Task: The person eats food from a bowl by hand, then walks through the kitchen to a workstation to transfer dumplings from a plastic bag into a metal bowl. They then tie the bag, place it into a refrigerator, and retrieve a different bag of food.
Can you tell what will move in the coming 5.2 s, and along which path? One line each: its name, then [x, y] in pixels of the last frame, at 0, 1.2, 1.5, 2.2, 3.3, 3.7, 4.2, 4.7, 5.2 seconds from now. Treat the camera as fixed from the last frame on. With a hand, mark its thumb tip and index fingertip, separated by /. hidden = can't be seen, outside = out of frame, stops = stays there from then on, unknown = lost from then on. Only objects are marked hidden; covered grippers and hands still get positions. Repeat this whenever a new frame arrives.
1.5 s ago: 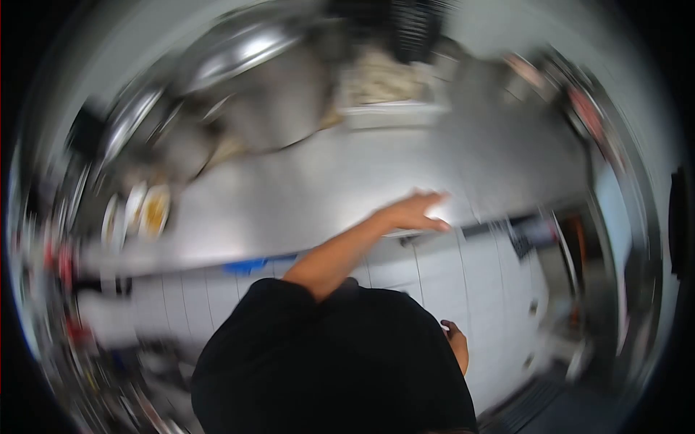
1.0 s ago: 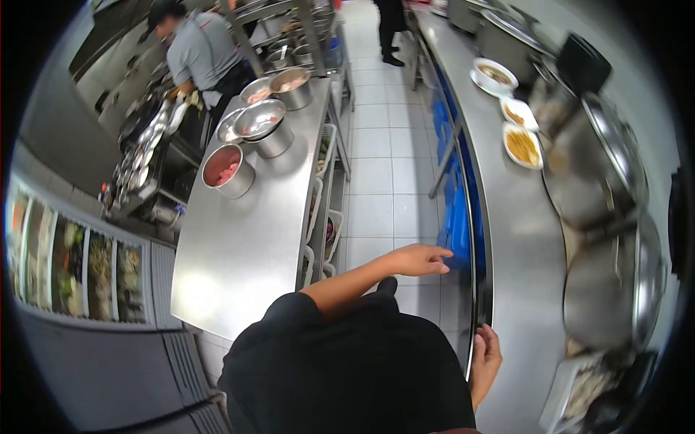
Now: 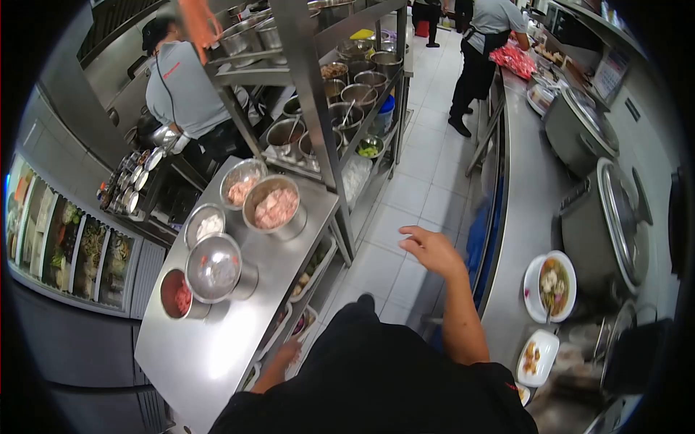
small steel pot of pale slices: [384, 61] [395, 45] [406, 31] [314, 229] outside outside hidden hidden hidden
left hand: [303, 344]/[304, 348] [370, 258]/[367, 265] [374, 255]/[371, 262] [341, 255]/[329, 244] outside unknown
right hand: [404, 244]/[404, 231] [394, 75]/[397, 70] [409, 67]/[410, 60] [365, 228]/[354, 218] outside outside unknown

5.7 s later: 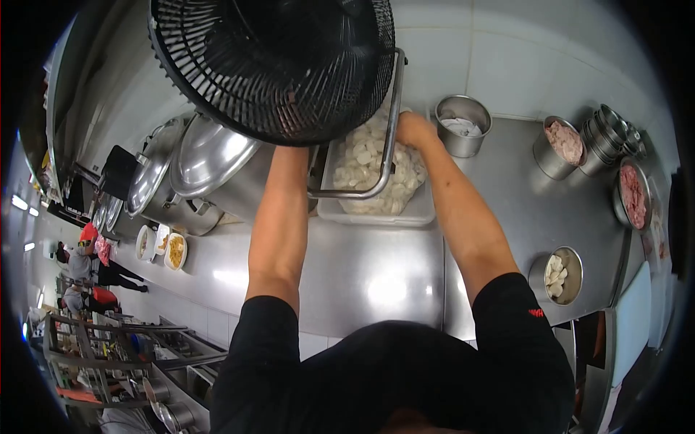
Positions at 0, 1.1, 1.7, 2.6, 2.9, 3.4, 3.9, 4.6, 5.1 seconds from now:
small steel pot of pale slices: [557, 276] [557, 276] [557, 276] [557, 276] [557, 276] [557, 276] [572, 291] [605, 271] [605, 271]
black electric fan: [277, 60] [360, 86] [394, 116] [381, 82] [351, 75] [360, 98] [370, 110] [376, 115] [376, 115]
clear bag of round pale slices: [377, 166] [509, 197] [498, 214] [547, 220] stops
translucent plastic tub: [377, 187] [377, 187] [377, 187] [377, 187] [421, 187] [470, 187] stops
clear bag of long pale slices: hidden [379, 187] [379, 187] [379, 187] [418, 189] [466, 190] stops
single round pale slice: hidden hidden hidden hidden hidden [491, 271] [491, 271] [497, 270] [590, 282]
left hand: [303, 79]/[287, 75] [347, 100]/[331, 96] [353, 114]/[341, 109] [355, 98]/[345, 89] [336, 85]/[326, 76] [342, 122]/[333, 111] [342, 143]/[340, 130] [498, 278]/[501, 267] [584, 292]/[579, 278]
right hand: [391, 134]/[400, 126] [539, 158]/[547, 149] [516, 212]/[525, 195] [408, 233]/[400, 206] [462, 242]/[464, 234] [501, 254]/[503, 245] [560, 307]/[572, 306] [578, 259]/[584, 238] [590, 293]/[596, 273]

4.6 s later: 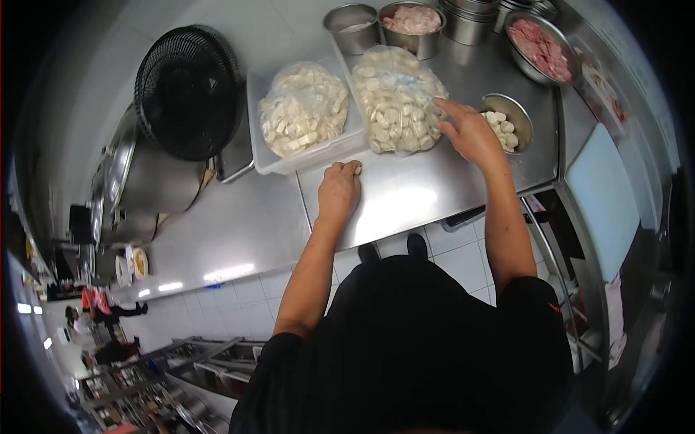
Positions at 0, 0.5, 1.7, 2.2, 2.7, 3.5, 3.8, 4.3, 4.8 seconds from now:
clear bag of round pale slices: [397, 100] [397, 100] [428, 124] [427, 113] [445, 107] [442, 106] stops
single round pale slice: [357, 169] [457, 140] hidden hidden hidden hidden hidden hidden hidden
left hand: [355, 177]/[357, 165] [442, 152]/[437, 139] [360, 16]/[351, 21] [424, 53]/[406, 47] [396, 36]/[389, 33] [346, 154]/[341, 134] [436, 106]/[437, 100] [477, 145]/[474, 140] [420, 121]/[392, 95]
right hand: [441, 121]/[440, 96] [456, 151]/[449, 123] [434, 87]/[429, 80] [448, 36]/[443, 34] [439, 61]/[434, 51] [458, 65]/[441, 45] [453, 109]/[446, 110] [453, 105]/[442, 103] [529, 113]/[514, 93]

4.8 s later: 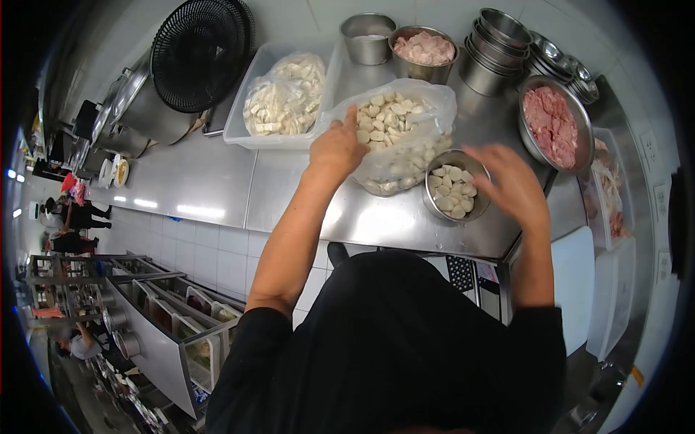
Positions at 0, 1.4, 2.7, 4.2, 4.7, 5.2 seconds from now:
small steel pot of pale slices: [456, 187] [448, 114] [434, 126] [509, 157] stops
clear bag of round pale slices: [393, 136] [391, 138] [396, 147] [412, 142] [394, 118] [404, 124]
left hand: [361, 147]/[348, 114] [391, 145]/[383, 122] [413, 76]/[415, 91] [398, 124]/[389, 109] [378, 68]/[387, 59] [381, 169]/[376, 159]
right hand: [478, 181]/[471, 153] [441, 139]/[438, 132] [426, 148]/[444, 141] [511, 186]/[522, 177] [425, 106]/[427, 97] [405, 148]/[414, 154]

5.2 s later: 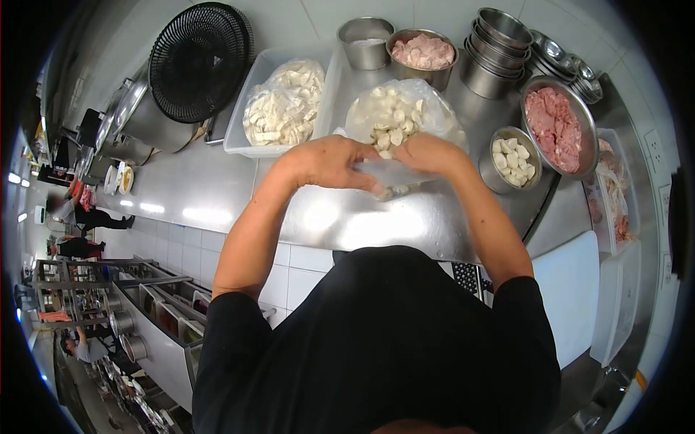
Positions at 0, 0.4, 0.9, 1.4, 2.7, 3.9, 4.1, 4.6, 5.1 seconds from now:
small steel pot of pale slices: [510, 161] [510, 161] [510, 161] [510, 161] [510, 161] [520, 165] [522, 165] [518, 165] [502, 186]
left hand: [377, 182]/[373, 170] [401, 147]/[395, 139] [379, 121]/[344, 90] [393, 151]/[382, 98] [414, 117]/[395, 92] [526, 173]/[528, 122] [530, 161]/[532, 124] [513, 170]/[515, 131] [297, 221]/[296, 193]
right hand: [404, 156]/[413, 162] [422, 111]/[419, 110] [441, 111]/[438, 110] [410, 94]/[419, 100] [398, 85]/[397, 92] [530, 181]/[536, 169] [534, 186]/[544, 173] [517, 190]/[524, 187] [514, 205]/[524, 205]

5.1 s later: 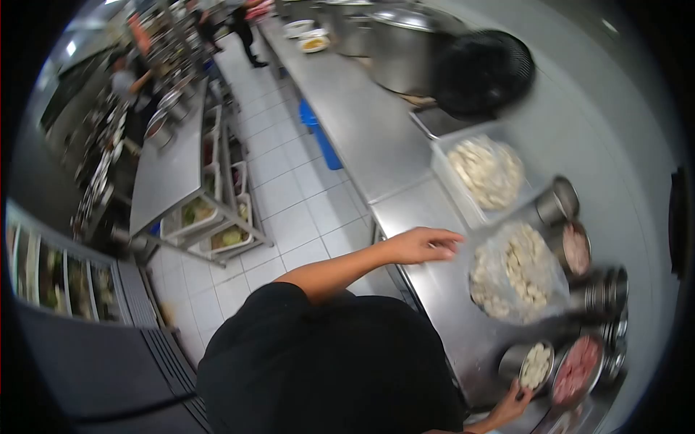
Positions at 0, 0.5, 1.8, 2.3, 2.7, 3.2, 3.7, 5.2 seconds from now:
small steel pot of pale slices: [528, 366] [441, 190] [256, 58] [239, 38] [215, 35] [195, 47] [196, 49] [197, 16]
left hand: [449, 256]/[462, 239] [276, 199]/[284, 194] [210, 90]/[213, 91] [187, 65]/[188, 65] [189, 52]/[180, 56] [188, 50]/[178, 54] [188, 53]/[178, 55] [206, 58]/[200, 64]
right hand: [520, 382]/[522, 388] [446, 222]/[461, 214] [263, 67]/[267, 63] [243, 43]/[247, 40] [219, 37]/[221, 34] [196, 48]/[198, 46] [201, 47]/[201, 46] [204, 25]/[203, 28]

